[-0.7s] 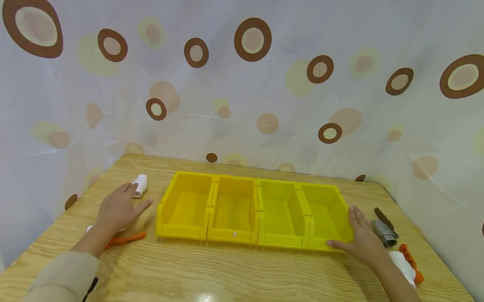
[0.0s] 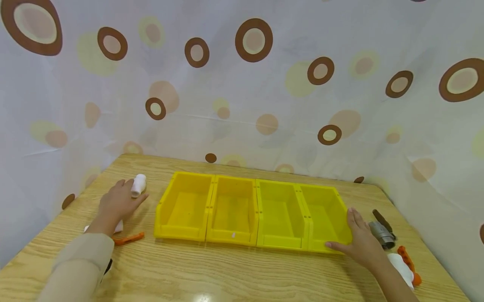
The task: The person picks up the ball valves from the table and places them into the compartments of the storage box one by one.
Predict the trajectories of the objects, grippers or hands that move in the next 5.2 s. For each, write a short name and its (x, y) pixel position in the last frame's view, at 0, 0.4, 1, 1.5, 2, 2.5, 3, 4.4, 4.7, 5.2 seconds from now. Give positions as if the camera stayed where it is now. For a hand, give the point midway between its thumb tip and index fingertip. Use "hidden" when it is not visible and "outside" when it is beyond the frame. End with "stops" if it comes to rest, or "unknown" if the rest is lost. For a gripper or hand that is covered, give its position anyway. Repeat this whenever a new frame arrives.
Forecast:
left hand: (151, 186) (151, 186) (155, 187) (154, 190) (155, 192) (157, 193) (159, 195) (152, 192) (153, 193) (155, 195)

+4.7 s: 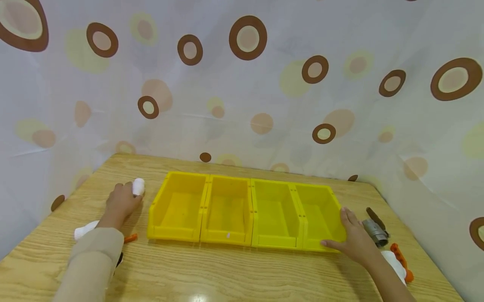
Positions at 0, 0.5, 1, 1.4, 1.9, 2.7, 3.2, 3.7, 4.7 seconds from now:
small white ball valve with orange handle: (135, 189) (136, 189) (135, 190) (136, 190) (136, 190) (141, 186) (145, 180) (148, 176) (158, 173)
left hand: (146, 193) (148, 195) (148, 196) (148, 195) (148, 196) (155, 192) (158, 186) (161, 178) (171, 176)

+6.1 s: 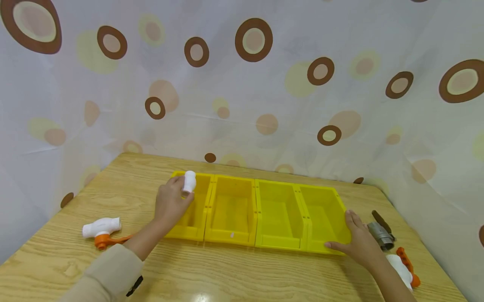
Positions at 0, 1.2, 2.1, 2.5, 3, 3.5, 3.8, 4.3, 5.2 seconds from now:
small white ball valve with orange handle: (186, 183) (193, 193) (195, 198) stops
left hand: (197, 185) (205, 197) (206, 202) (206, 202) (205, 202) (205, 203) (205, 203) (205, 202) (204, 196)

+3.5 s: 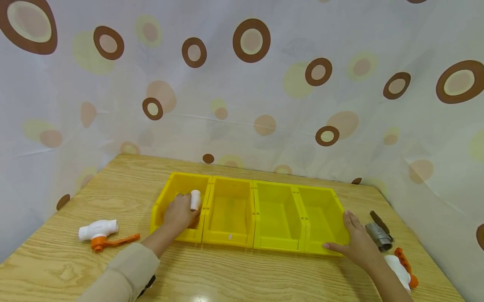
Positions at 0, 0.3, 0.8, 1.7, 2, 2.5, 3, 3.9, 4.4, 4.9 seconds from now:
left hand: (203, 204) (203, 204) (203, 204) (202, 197) (198, 198) (184, 199) (171, 198) (134, 210) (123, 219) (121, 220)

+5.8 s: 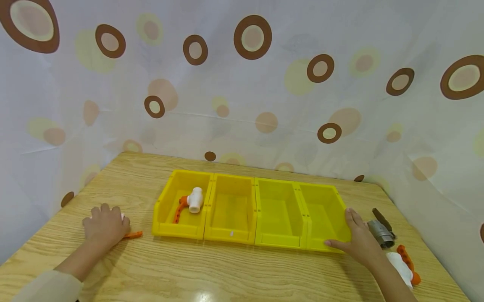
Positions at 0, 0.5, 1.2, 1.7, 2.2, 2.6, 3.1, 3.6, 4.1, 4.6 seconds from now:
large white ball valve with orange handle: (107, 226) (108, 223) (112, 218) (115, 215) (116, 213) (116, 211) (120, 208) (122, 207) stops
left hand: (131, 217) (134, 211) (140, 205) (145, 203) (140, 205) (141, 203) (146, 204) (150, 204) (149, 203) (144, 202)

